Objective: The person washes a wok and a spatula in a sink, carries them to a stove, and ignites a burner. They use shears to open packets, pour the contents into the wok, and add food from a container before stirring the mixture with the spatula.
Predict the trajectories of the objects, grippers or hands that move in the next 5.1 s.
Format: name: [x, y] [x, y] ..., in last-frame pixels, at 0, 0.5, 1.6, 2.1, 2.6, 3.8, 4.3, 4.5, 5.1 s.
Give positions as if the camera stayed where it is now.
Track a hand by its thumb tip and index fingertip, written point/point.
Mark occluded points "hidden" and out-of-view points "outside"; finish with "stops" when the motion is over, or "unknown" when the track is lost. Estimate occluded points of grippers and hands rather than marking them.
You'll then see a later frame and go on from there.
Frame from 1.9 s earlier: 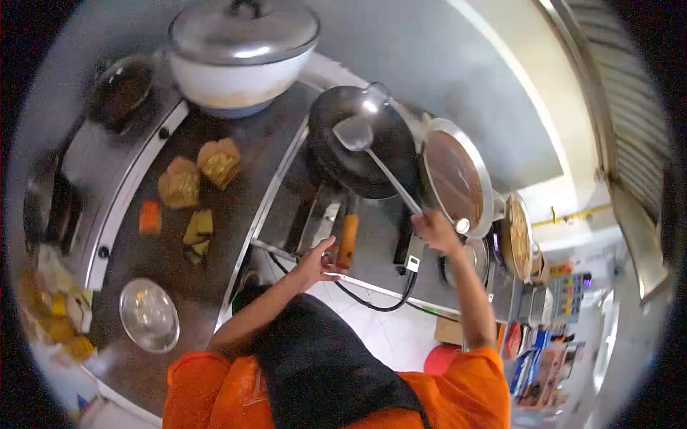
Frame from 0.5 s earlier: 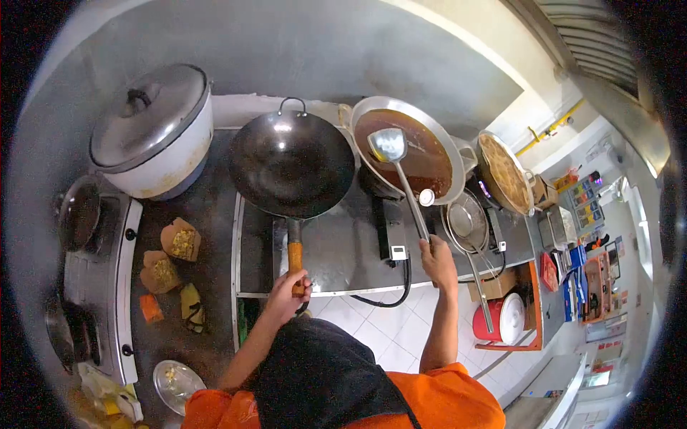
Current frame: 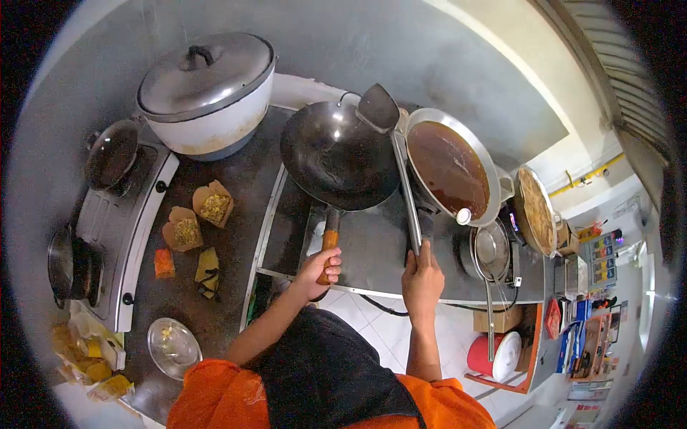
long metal spatula with wooden handle: [405, 182] [389, 203] [405, 165] [406, 154] [403, 162] [400, 136] [415, 148] [375, 152] [396, 162]
left hand: [337, 251]/[336, 253] [336, 250]/[337, 255] [339, 253]/[337, 256] [341, 249]/[344, 255] [365, 261]/[367, 268] [263, 218]/[264, 224] [279, 238]/[282, 249] [335, 265]/[340, 276] [386, 246]/[382, 255]
right hand: [413, 256]/[425, 242] [403, 256]/[408, 253] [440, 152]/[452, 157] [436, 138]/[450, 139] [434, 152]/[454, 154] [433, 123]/[438, 120] [448, 136]/[453, 135] [421, 143]/[435, 148] [428, 149]/[446, 154]

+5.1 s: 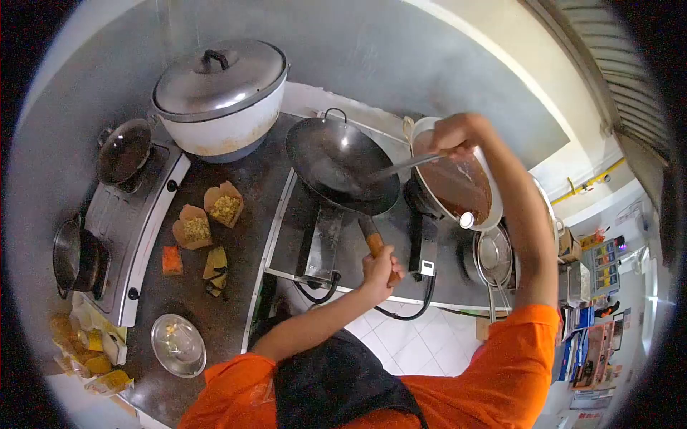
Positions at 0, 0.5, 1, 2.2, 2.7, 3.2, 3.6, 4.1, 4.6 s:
long metal spatula with wooden handle: [403, 166] [393, 157] [401, 170] [365, 203] stops
small orange sauce packet: [172, 260] [172, 260] [172, 260] [172, 260] [172, 260] [171, 254] [187, 294] hidden hidden
left hand: [392, 245]/[388, 254] [381, 243]/[378, 252] [342, 249]/[344, 253] [284, 288]/[288, 288] [221, 304]/[221, 304] [176, 267]/[175, 259] [182, 300]/[183, 290] [195, 294]/[194, 291] [358, 364]/[353, 359]
right hand: [432, 153]/[448, 157] [425, 152]/[436, 154] [446, 153]/[459, 156] [403, 238]/[382, 240] [319, 311]/[320, 313] [304, 319]/[306, 319] [241, 321]/[241, 309] [310, 344]/[313, 337] [361, 414]/[358, 415]

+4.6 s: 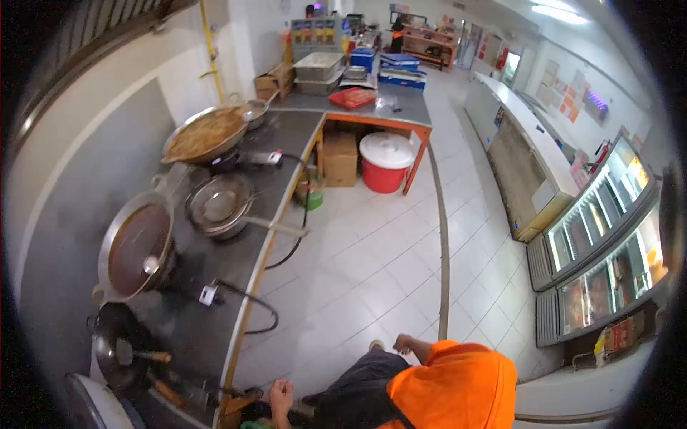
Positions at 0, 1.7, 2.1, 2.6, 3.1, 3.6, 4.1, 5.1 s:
black-handled scissors: [396, 106] [392, 95] [396, 136] [400, 256] [255, 341] [199, 334] stops
left hand: [289, 385]/[285, 387] [433, 253]/[434, 255] [448, 265]/[452, 264] [432, 307]/[433, 308] [393, 377]/[394, 375] outside outside outside
right hand: [394, 350]/[396, 350] [395, 114]/[397, 113] [380, 130]/[381, 132] [393, 262]/[394, 266] [259, 343]/[259, 342] [216, 367]/[216, 363] [216, 397]/[217, 405] outside

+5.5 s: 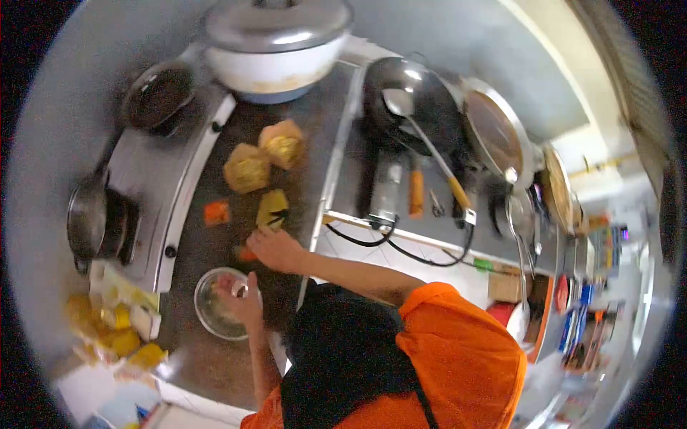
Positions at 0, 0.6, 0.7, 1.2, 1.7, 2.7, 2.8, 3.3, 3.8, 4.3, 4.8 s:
black-handled scissors: [436, 204] [436, 204] [436, 204] [436, 218] [384, 256] [327, 283] [321, 283] [304, 277] [290, 278] [278, 283] [275, 290]
small orange sauce packet: [248, 253] [374, 240] [380, 238] [378, 238] [329, 241] [286, 277] [280, 279] [273, 279] [269, 285] [268, 292] [265, 302]
left hand: [253, 278]/[238, 274] [386, 247]/[379, 234] [394, 246]/[385, 231] [397, 245]/[384, 233] [347, 243]/[341, 238] [303, 283]/[294, 273] [299, 284]/[291, 275] [291, 282]/[285, 276] [286, 289]/[279, 282] [282, 296]/[276, 288] [279, 308]/[272, 300]
right hand: [260, 255]/[256, 244] [432, 220]/[433, 218] [443, 213]/[444, 210] [436, 216]/[440, 213] [391, 272]/[379, 265] [331, 295]/[317, 283] [328, 296]/[314, 284] [311, 293]/[299, 281] [299, 292]/[293, 287] [289, 295]/[285, 290] [282, 296]/[282, 294]

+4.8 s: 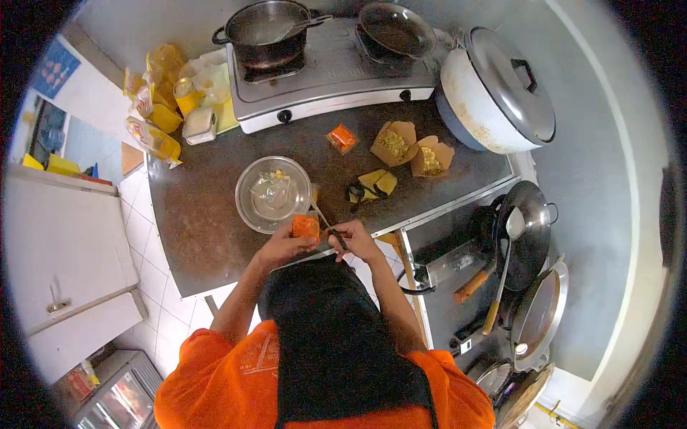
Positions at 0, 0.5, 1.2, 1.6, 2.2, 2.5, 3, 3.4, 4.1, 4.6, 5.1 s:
black-handled scissors: [328, 227] [345, 215] [345, 216] [345, 216] [345, 216] [345, 216] [345, 216] [345, 216] [344, 218] [339, 225] [347, 231]
small orange sauce packet: [306, 226] [295, 218] [298, 185] [297, 196] stops
small orange sauce packet: [342, 138] [342, 138] [342, 138] [341, 137] [344, 142] [330, 168] [371, 237] [369, 257] [279, 237] [273, 217] [287, 200]
left hand: [316, 240]/[316, 230] [298, 226]/[300, 220] [279, 181]/[282, 182] [281, 188]/[285, 190] [267, 191]/[275, 195] [307, 185]/[297, 173] [380, 237]/[376, 229] [381, 247]/[380, 251] [275, 239]/[279, 231] [270, 218]/[274, 209] [282, 202]/[283, 192]
right hand: [328, 237]/[325, 237] [353, 227]/[358, 223] [301, 190]/[307, 190] [334, 148]/[339, 141] [341, 147]/[351, 145] [336, 174]/[341, 170] [382, 234]/[383, 225] [389, 262]/[390, 255] [351, 223]/[355, 217] [343, 235]/[344, 227] [346, 245]/[342, 233]

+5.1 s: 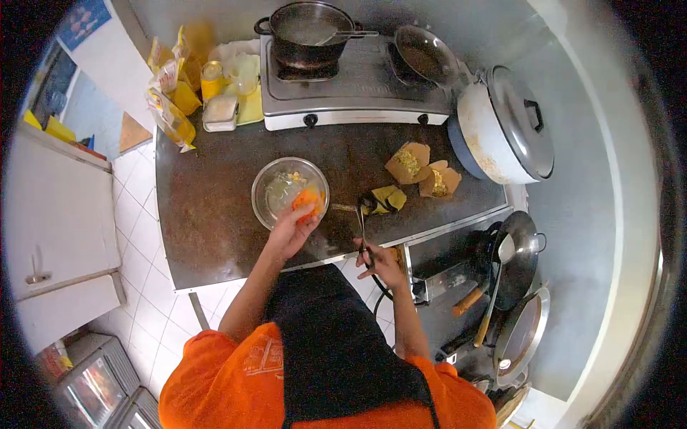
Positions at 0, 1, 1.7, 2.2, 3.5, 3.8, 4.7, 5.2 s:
black-handled scissors: [364, 240] [351, 256] [349, 255] [344, 243] [345, 234] [360, 223] [360, 217] [360, 217]
small orange sauce packet: [308, 203] [334, 220] [339, 230] [335, 225] [328, 225] [325, 225] [380, 221] [476, 291]
left hand: [310, 204]/[310, 194] [342, 229]/[341, 211] [344, 241]/[344, 223] [340, 240]/[342, 224] [329, 238]/[330, 223] [322, 238]/[325, 224] [354, 211]/[372, 215] [455, 287]/[458, 282]
right hand: [362, 254]/[357, 241] [342, 269]/[347, 251] [338, 268]/[342, 251] [333, 259]/[336, 246] [345, 244]/[341, 251] [352, 234]/[353, 235] [360, 242]/[369, 239] [451, 302]/[456, 301]

